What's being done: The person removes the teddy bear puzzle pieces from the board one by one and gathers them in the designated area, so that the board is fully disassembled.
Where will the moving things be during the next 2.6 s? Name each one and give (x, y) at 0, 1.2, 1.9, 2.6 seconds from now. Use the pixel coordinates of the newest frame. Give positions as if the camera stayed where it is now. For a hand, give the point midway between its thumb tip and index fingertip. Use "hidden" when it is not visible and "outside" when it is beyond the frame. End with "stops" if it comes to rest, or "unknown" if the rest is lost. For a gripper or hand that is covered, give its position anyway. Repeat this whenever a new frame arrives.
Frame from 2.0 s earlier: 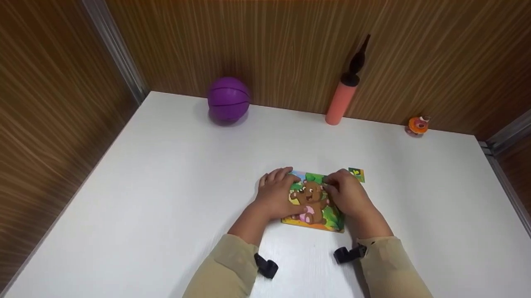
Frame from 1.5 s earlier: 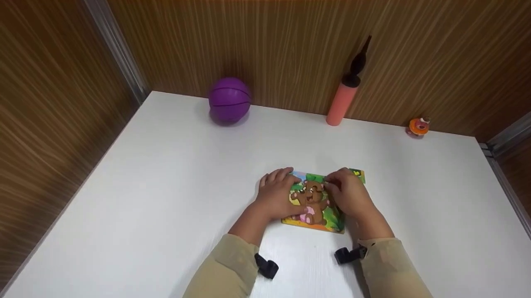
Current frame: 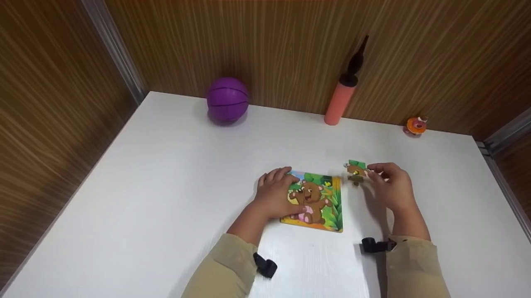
green and brown bear-head puzzle piece: (357, 168) (379, 174) (381, 178) (382, 179)
right hand: (374, 169) (395, 173) (399, 177) (398, 178)

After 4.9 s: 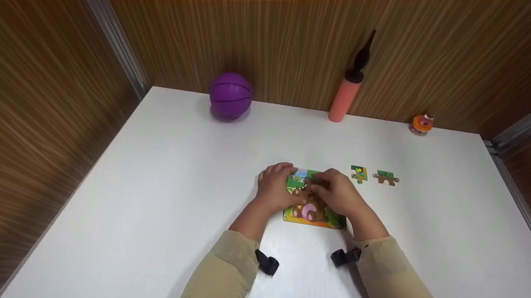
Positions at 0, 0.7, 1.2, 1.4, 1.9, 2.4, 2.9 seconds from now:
blue and green corner puzzle piece: (300, 177) (299, 178) (299, 178) (299, 177) (312, 170) (335, 162) (360, 157)
right hand: (315, 181) (309, 184) (310, 183) (311, 182) (325, 173) (347, 165) (372, 161)

